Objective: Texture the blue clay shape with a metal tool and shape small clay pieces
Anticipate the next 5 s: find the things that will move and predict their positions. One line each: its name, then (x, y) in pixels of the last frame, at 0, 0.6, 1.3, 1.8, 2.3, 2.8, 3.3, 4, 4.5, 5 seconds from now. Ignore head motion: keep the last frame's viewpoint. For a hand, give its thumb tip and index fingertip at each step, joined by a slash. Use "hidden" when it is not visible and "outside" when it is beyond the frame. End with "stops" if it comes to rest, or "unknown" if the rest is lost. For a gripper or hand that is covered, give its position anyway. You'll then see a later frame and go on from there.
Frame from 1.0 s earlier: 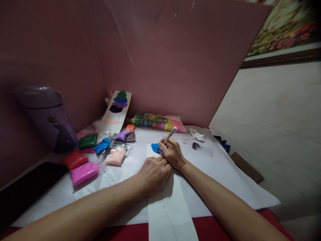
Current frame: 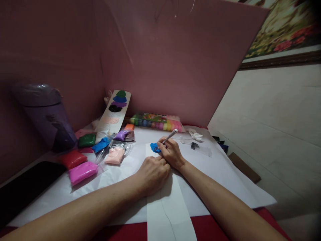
metal sculpting tool: (168, 139) (167, 140) (168, 140) (168, 139) (170, 137) (168, 139) (168, 138) (174, 138) stops
right hand: (159, 142)/(159, 146) (158, 143)/(156, 146) (158, 143)/(158, 146) (159, 143)/(158, 147) (160, 142)/(160, 146) (159, 143)/(159, 147) (160, 143)/(161, 147) (166, 141)/(165, 145) stops

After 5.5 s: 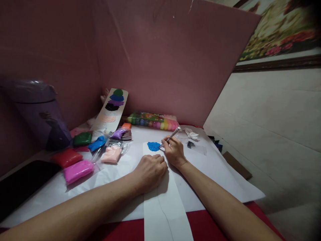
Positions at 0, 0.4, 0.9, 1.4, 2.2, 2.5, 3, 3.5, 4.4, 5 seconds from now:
metal sculpting tool: (171, 137) (171, 137) (171, 137) (172, 137) (172, 136) (171, 137) (172, 136) (172, 137) (174, 137) (180, 144)
right hand: (163, 140)/(162, 143) (164, 140)/(163, 143) (164, 140)/(163, 143) (165, 139)/(163, 142) (166, 138)/(164, 140) (165, 139)/(163, 142) (166, 138)/(164, 141) (165, 138)/(164, 141) (168, 136)/(166, 139) (175, 139)/(171, 140)

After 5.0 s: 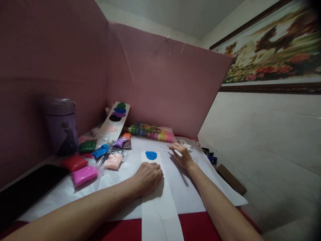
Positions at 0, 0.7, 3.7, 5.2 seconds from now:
metal sculpting tool: (175, 153) (170, 162) stops
bag of peach clay: (114, 161) (114, 161) hidden (140, 165)
right hand: (171, 149)/(167, 149) (174, 151)/(172, 149) (177, 149)/(174, 148) (152, 157)/(151, 163)

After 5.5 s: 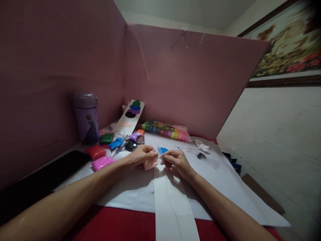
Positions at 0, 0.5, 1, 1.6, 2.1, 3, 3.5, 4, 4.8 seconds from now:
bag of peach clay: (151, 161) (151, 162) (150, 162) (155, 145) (156, 147) (151, 143) (148, 144) (154, 146) (154, 148)
left hand: (160, 153)/(154, 158) (161, 156)/(152, 159) (161, 157)/(153, 158) (157, 143)/(151, 144) (158, 146)/(155, 152) (152, 149)/(152, 153) (153, 149)/(153, 154) (152, 138)/(151, 136) (157, 139)/(156, 147)
right hand: (163, 156)/(162, 161) (163, 157)/(161, 162) (161, 157)/(161, 162) (160, 149)/(162, 155) (156, 149)/(156, 154) (160, 149)/(160, 156) (159, 157)/(149, 144) (159, 148)/(158, 142) (159, 150)/(157, 141)

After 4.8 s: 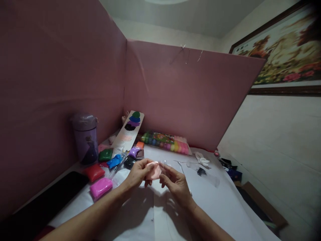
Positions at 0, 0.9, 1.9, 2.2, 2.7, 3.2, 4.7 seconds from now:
right hand: (160, 175)/(158, 163) (157, 179)/(154, 166) (158, 178)/(156, 169) (157, 180)/(157, 175) (157, 178)/(157, 170) (158, 179)/(159, 175) (160, 177)/(160, 169)

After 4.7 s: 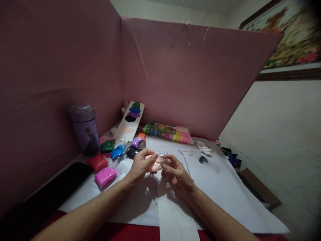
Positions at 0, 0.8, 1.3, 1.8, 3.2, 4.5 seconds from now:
bag of peach clay: (156, 164) (156, 168) (156, 167) (155, 167) (157, 170) (157, 171)
left hand: (160, 153)/(155, 157) (162, 156)/(158, 160) (161, 154)/(156, 158) (160, 154)/(155, 157) (163, 158)/(157, 161) (163, 158)/(163, 153)
right hand: (163, 165)/(162, 158) (161, 169)/(162, 165) (161, 169)/(162, 164) (162, 170)/(161, 163) (161, 170)/(159, 167) (164, 163)/(163, 163)

